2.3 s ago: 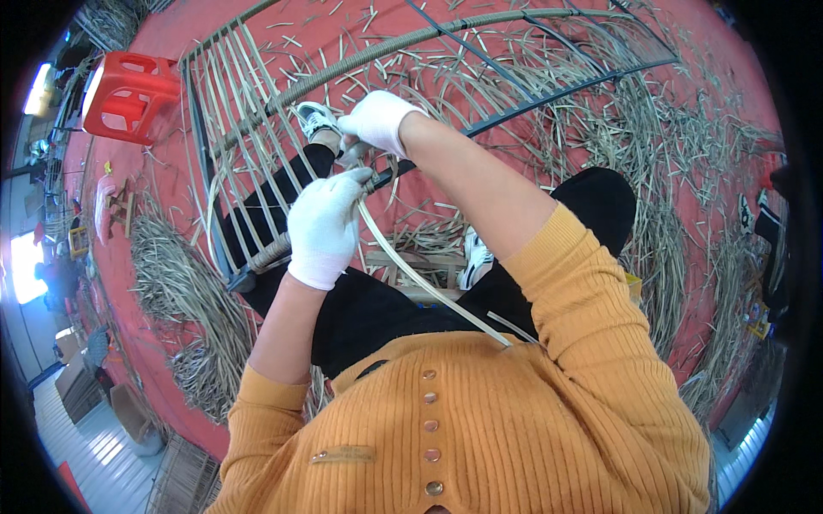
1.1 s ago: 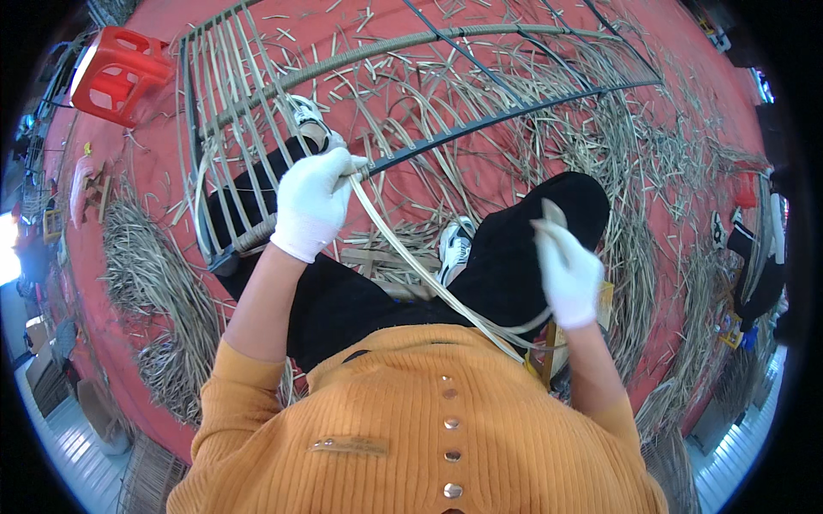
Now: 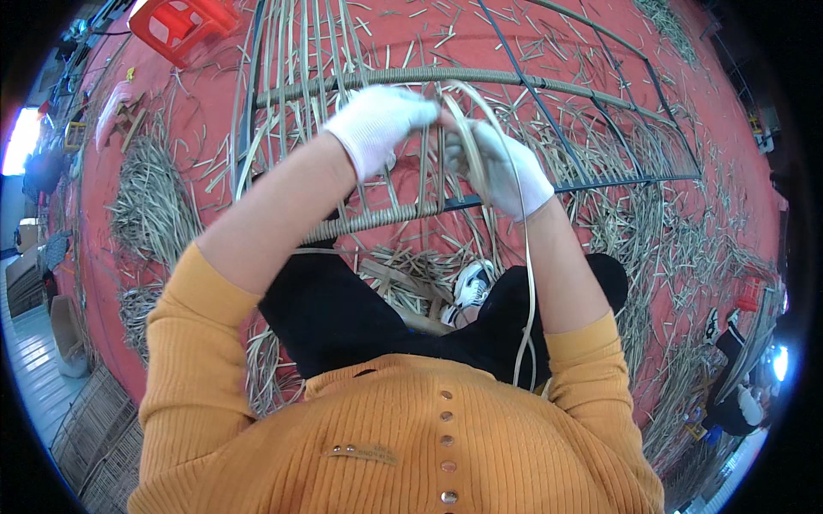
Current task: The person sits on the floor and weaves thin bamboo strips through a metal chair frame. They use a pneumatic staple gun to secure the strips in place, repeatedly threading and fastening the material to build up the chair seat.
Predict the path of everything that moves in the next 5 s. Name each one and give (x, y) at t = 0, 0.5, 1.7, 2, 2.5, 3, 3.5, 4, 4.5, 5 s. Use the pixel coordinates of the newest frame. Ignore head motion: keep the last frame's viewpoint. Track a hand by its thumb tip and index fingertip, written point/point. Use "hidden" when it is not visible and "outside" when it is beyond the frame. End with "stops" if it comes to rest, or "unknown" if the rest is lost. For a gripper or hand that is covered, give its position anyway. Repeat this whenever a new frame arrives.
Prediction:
metal chair frame with woven strips: (437, 77) (446, 75) (490, 139) (507, 89) (521, 98) (500, 176) (504, 177) (505, 178) (499, 174) (499, 176)
pair of thin bamboo strips: (473, 141) (496, 214) (565, 242) (577, 45) outside (447, 191) (453, 199) (455, 210) stops
left hand: (443, 117)/(446, 124) (241, 53)/(254, 69) (335, 101)/(336, 102) outside (375, 21)/outside (377, 370)/(375, 353) (436, 154)/(437, 156) (458, 161)/(452, 160) (456, 161)/(446, 160) (456, 163)/(457, 159)
right hand: (468, 131)/(437, 133) (460, 219)/(447, 227) (528, 210)/(509, 197) (541, 8)/(521, 22) outside (444, 138)/(446, 145) (442, 150)/(448, 159) (440, 139)/(449, 153) (440, 126)/(456, 152) (451, 153)/(462, 159)

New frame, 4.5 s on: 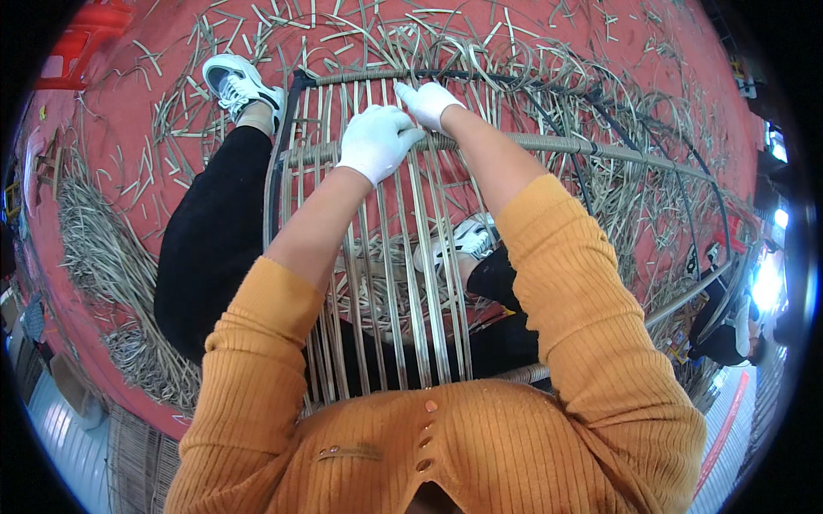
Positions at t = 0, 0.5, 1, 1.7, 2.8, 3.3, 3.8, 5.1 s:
black pneumatic staple gun: (565, 387) (565, 387) (565, 387) (565, 387) (565, 387) (606, 395) (545, 134) (483, 119)
pair of thin bamboo strips: (424, 193) (425, 190) (429, 199) (428, 198) (408, 203) (413, 194) (445, 202) (443, 196)
left hand: (421, 135)/(407, 133) (421, 136)/(421, 128) (423, 137)/(426, 134) (430, 133)/(410, 140) (419, 110)/(414, 114) (427, 119)/(418, 120) (447, 133)/(434, 130) (435, 123)/(431, 127)
right hand: (393, 85)/(416, 110) (410, 114)/(423, 117) (426, 157)/(429, 151) (461, 145)/(450, 153) (605, 358)/(604, 356) (608, 392)/(606, 394) (554, 157)/(555, 157) (490, 128)/(494, 130)

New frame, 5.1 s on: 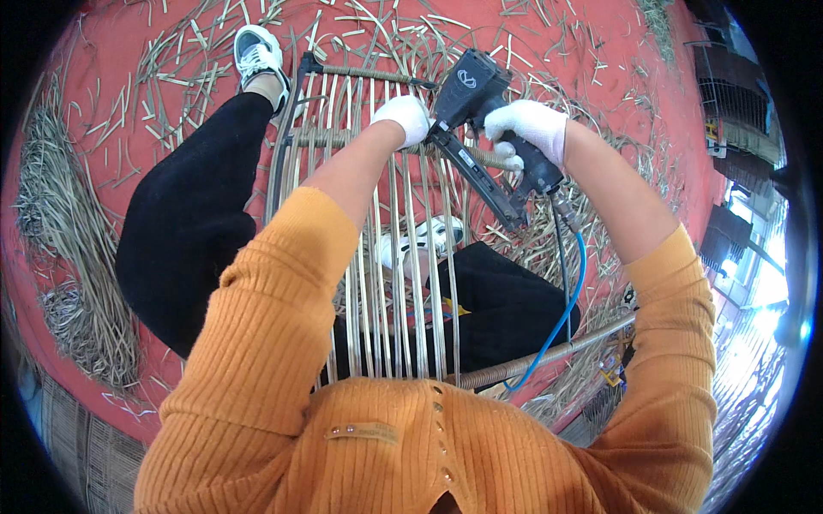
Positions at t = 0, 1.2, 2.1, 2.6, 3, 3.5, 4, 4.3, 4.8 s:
metal chair frame with woven strips: (457, 157) (475, 154) (519, 98) (504, 62) (456, 93) (443, 69) (453, 76) (438, 70) (448, 71)
black pneumatic staple gun: (484, 126) hidden hidden hidden hidden hidden hidden hidden (532, 384)
pair of thin bamboo strips: hidden hidden hidden hidden hidden (396, 126) (391, 144) (456, 152) (426, 273)
left hand: (424, 122)/(419, 126) (236, 159)/(270, 121) outside outside (388, 216)/(358, 195) (378, 209)/(367, 192) (381, 212)/(386, 197) (391, 203)/(381, 180) (392, 212)/(388, 198)
right hand: (487, 135)/(490, 138) (515, 364)/(526, 353) (497, 207)/(475, 203) (549, 148)/(535, 150) (444, 115)/(416, 126) (384, 183)/(375, 155) (400, 112)/(385, 124) (392, 214)/(384, 192) (450, 334)/(446, 336)

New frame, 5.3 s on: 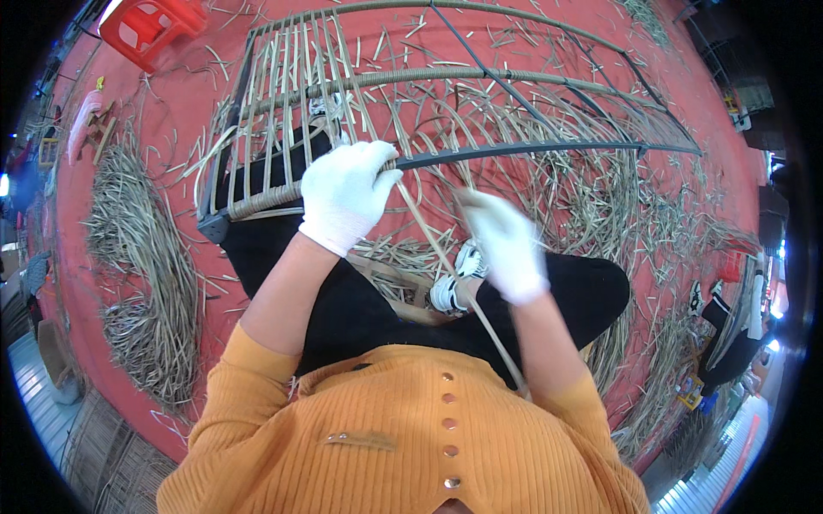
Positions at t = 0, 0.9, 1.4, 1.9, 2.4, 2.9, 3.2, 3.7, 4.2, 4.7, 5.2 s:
metal chair frame with woven strips: (409, 77) (414, 69) (411, 72) (412, 76) (434, 73) (458, 80) (458, 76) (466, 77) (446, 75) (447, 81) (435, 86)
pair of thin bamboo strips: (437, 247) (404, 150) (469, 197) (415, 266) (420, 218) (397, 208) (387, 200) (393, 201) (398, 197) (456, 241) (445, 225)
left hand: (396, 174)/(390, 159) (395, 180)/(395, 164) (404, 178)/(393, 163) (409, 175)/(399, 159) (402, 168)/(407, 157) (391, 153)/(397, 147) (396, 153)/(398, 149) (400, 159)/(410, 151) (395, 151)/(401, 149) (404, 151)/(418, 143) (411, 151)/(415, 146)
right hand: (474, 218)/(470, 199) (404, 104)/(393, 122) (399, 180)/(402, 179) (565, 233)/(536, 229) (404, 192)/(398, 186) (400, 112)/(411, 107) (405, 166)/(401, 162) (385, 93)/(389, 113) (411, 168)/(400, 166) (505, 353)/(494, 361) (598, 327)/(588, 322)

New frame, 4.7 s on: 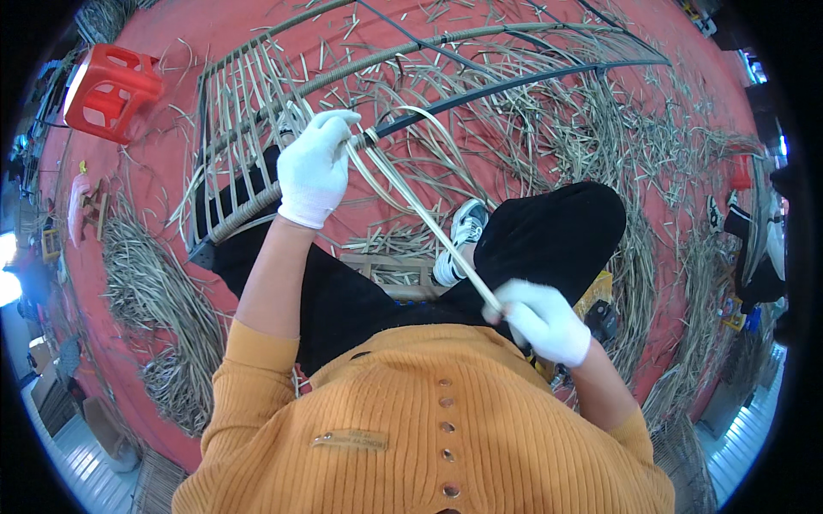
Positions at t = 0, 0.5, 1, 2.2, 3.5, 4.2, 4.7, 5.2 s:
metal chair frame with woven strips: (360, 64) (353, 72) (349, 60) (360, 55) outside (398, 58) (401, 50) (384, 116)
pair of thin bamboo strips: (414, 206) (404, 196) (374, 171) (421, 92) (391, 123) (482, 4) outside (381, 20)
left hand: (344, 139)/(353, 128) (351, 137)/(353, 131) (354, 146)/(363, 132) (364, 90)/(373, 96) (147, 4)/(148, 25) (184, 106)/(189, 112) (266, 1)/(243, 16) (303, 228)/(293, 174)
right hand: (500, 307)/(494, 319) (603, 259)/(592, 257) (355, 90)/(356, 109) (368, 77)/(357, 83) (389, 116)/(384, 113) (413, 8)/(381, 2) outside outside

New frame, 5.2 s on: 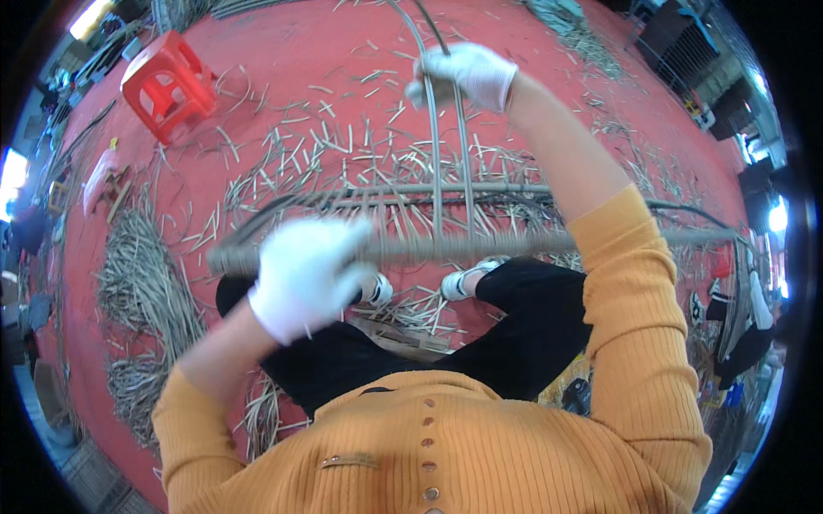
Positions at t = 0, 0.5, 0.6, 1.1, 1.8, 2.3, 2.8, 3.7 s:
metal chair frame with woven strips: (444, 206) (436, 240) (441, 234) (438, 241) stops
pair of thin bamboo strips: (446, 128) (426, 276) (425, 265) (426, 276) stops
left hand: (363, 274)/(368, 230) (395, 281)/(392, 283) (406, 224)/(401, 230) (411, 231)/(407, 230) (414, 231)/(409, 231) (416, 232)/(401, 229) (414, 233)/(397, 231) (417, 231)/(411, 232)
right hand: (420, 67)/(417, 81) (405, 215)/(408, 225) (404, 220)/(408, 228) (401, 224)/(404, 234) (407, 206)/(421, 220) (405, 208)/(420, 225) (405, 229)/(415, 234) (406, 214)/(410, 227)

